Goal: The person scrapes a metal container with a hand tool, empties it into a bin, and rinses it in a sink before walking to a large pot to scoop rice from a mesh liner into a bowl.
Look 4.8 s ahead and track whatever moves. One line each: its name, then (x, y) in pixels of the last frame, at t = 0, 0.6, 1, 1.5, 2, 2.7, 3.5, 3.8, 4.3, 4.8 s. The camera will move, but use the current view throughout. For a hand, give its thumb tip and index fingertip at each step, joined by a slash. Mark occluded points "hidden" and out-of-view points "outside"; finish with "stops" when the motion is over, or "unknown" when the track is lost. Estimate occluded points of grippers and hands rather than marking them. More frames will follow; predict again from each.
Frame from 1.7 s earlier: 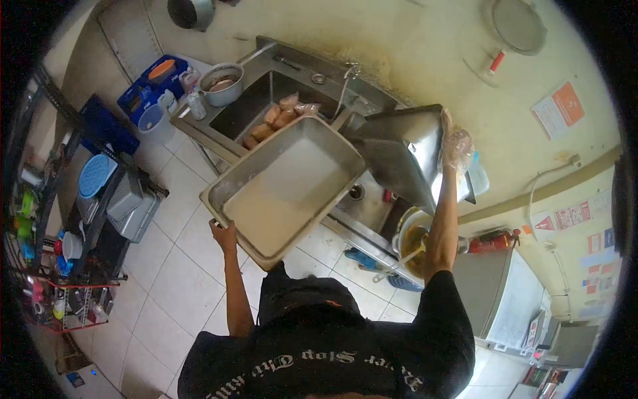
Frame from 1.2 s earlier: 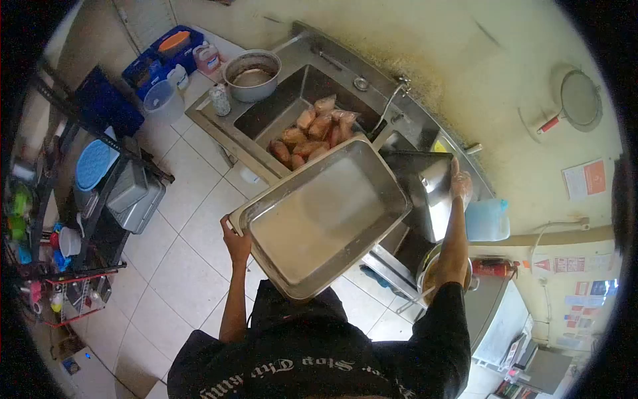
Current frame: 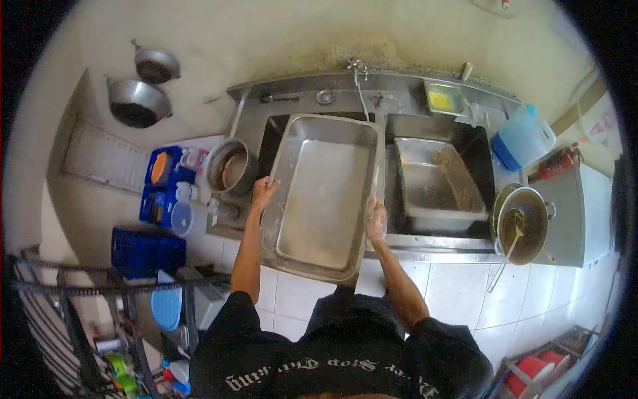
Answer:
steel tray with white residue: (323, 197) (318, 165) (315, 156) stops
clear plastic glove: (376, 219) (368, 178) (391, 217) (443, 192) (431, 145) (388, 104) (286, 132) (304, 161) (304, 152) (379, 155)
left hand: (280, 180)/(272, 186) (284, 156)/(276, 163) (281, 152)/(269, 152) (346, 92)/(345, 94) (398, 109)/(379, 101) (384, 122)/(371, 101) (281, 131)/(283, 124) (293, 161)/(298, 157) (304, 156)/(307, 147) (386, 135)/(377, 129)
right hand: (372, 197)/(369, 202) (362, 157)/(363, 162) (386, 197)/(388, 200) (438, 172)/(434, 179) (447, 127)/(435, 130) (389, 84)/(405, 94) (362, 84)/(364, 85) (351, 91)/(353, 96) (354, 89)/(357, 92) (350, 78)/(351, 71)

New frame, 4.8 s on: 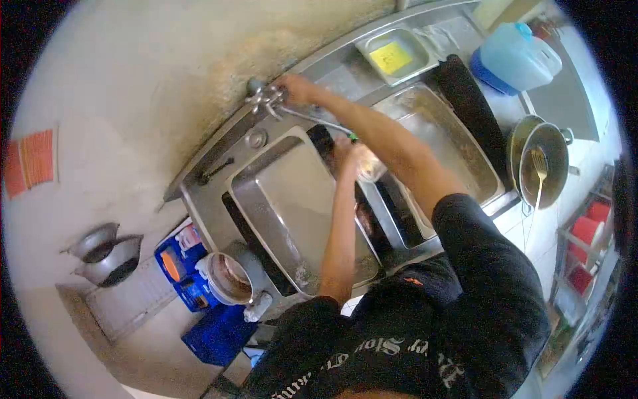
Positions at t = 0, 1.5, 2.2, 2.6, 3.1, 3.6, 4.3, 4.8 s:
steel tray with orange residue: (437, 155) (437, 155) (429, 165) (428, 163) (425, 163) (434, 167) (445, 171) (460, 195)
clear plastic glove: (367, 164) (327, 158) (332, 135) (346, 128) (351, 117) (349, 108) (350, 109) (346, 118)
flexible faucet spout with green tip: (317, 119) (307, 128) (307, 116) (315, 113) (313, 109) (308, 107) stops
left hand: (361, 139)/(345, 129) (332, 137)/(331, 142) (327, 119)/(334, 118) (340, 111)/(345, 109) (341, 101)/(342, 96) (339, 90)/(342, 88) (334, 92)/(326, 94) (333, 102)/(328, 100)
right hand: (276, 103)/(271, 89) (410, 213)/(410, 205) (480, 205)/(484, 206) (485, 188)/(484, 168) (468, 152)/(466, 133) (466, 224)/(470, 218) (469, 231)/(471, 218) (479, 240)/(485, 233)

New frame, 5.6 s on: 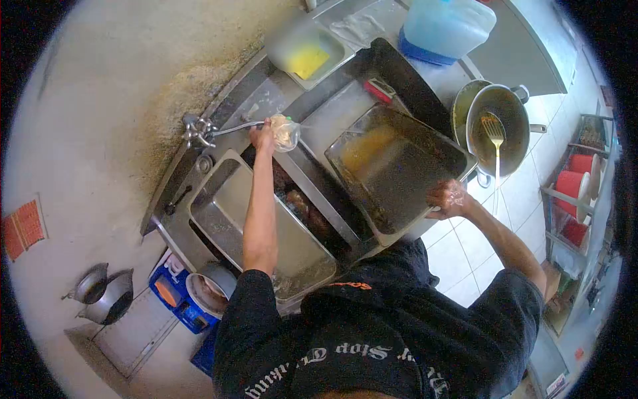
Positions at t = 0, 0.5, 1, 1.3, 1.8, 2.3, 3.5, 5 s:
steel tray with orange residue: (399, 172) (393, 158) (378, 148) (374, 149) (373, 150) (365, 163) stops
clear plastic glove: (283, 133) (282, 138) (283, 146) (282, 151) (277, 152) (277, 139) (287, 133) (270, 166)
flexible faucet spout with green tip: (245, 126) (243, 128) (245, 133) (243, 137) (242, 139) (239, 133) (242, 139) (239, 139)
left hand: (267, 117)/(261, 120) (268, 120)/(262, 122) (269, 128)/(266, 127) (268, 132)/(263, 134) (268, 134)/(268, 133) (268, 124)/(268, 123) (269, 126)/(265, 125) (267, 148)/(269, 148)
right hand: (428, 211)/(438, 199) (428, 201)/(437, 189) (414, 203)/(425, 187) (353, 179)/(358, 172) (329, 162)/(329, 158) (390, 179)/(392, 167) (328, 135)/(328, 133) (342, 216)/(355, 221)

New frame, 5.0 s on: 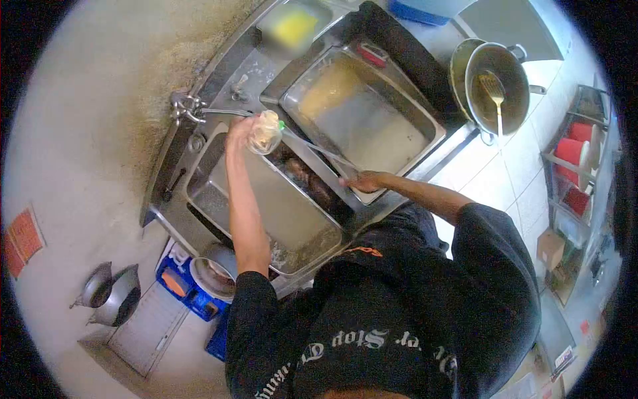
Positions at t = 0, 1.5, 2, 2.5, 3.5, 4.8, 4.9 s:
steel tray with orange residue: (363, 122) (360, 121) (360, 108) stops
clear plastic glove: (265, 133) (280, 118) (188, 174) (162, 114) (163, 149) (540, 198) (544, 189)
flexible faucet spout with green tip: (231, 112) (243, 105) (253, 103) (253, 103) (253, 103) hidden hidden
left hand: (260, 115)/(262, 114) (260, 95)/(264, 94) (168, 155)/(165, 156) (170, 105)/(157, 110) (163, 132)/(156, 138) (539, 197)/(543, 189) (543, 188)/(547, 180)
right hand: (344, 179)/(357, 184) (347, 96)/(352, 84) (196, 102)/(193, 89) (184, 93)/(197, 91) (202, 90)/(200, 87) (531, 220)/(529, 220) (543, 215)/(542, 215)

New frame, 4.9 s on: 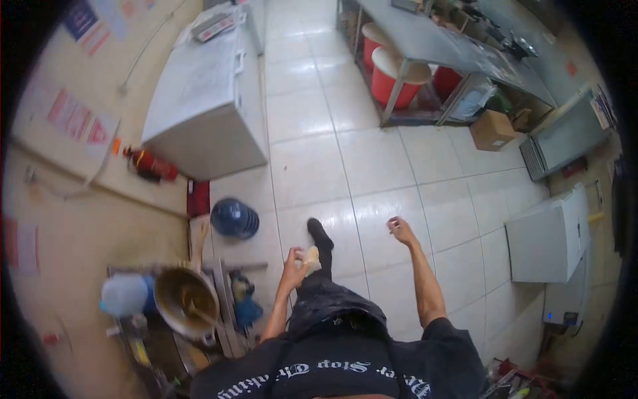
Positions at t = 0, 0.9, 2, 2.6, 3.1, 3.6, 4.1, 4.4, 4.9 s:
clear plastic glove: (311, 259) (278, 45) outside outside outside outside hidden hidden hidden
left hand: (308, 262)/(303, 250) (277, 41)/(271, 40) outside outside outside outside outside outside outside
right hand: (388, 224)/(390, 222) (356, 133)/(358, 137) (325, 29)/(325, 31) (328, 1)/(327, 3) outside outside outside outside (391, 1)/(390, 2)

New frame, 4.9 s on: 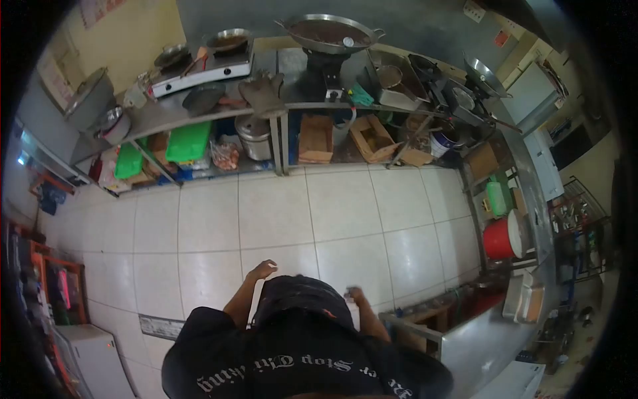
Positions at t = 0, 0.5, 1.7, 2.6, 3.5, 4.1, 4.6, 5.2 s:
wire skimmer with wooden handle: hidden (315, 39) (326, 24) (318, 40) (318, 40) hidden hidden hidden
left hand: (277, 268)/(276, 264) (244, 225)/(244, 226) (273, 162)/(276, 165) (255, 177)/(255, 179) (284, 216)/(281, 226) (226, 250)/(224, 250) (147, 196)/(148, 196) (134, 241)/(139, 245)
right hand: (345, 285)/(343, 286) (317, 40)/(308, 52) (330, 19)/(327, 23) (317, 73)/(304, 80) (351, 223)/(353, 227) (309, 206)/(315, 213) (270, 195)/(272, 197) (93, 170)/(96, 171)

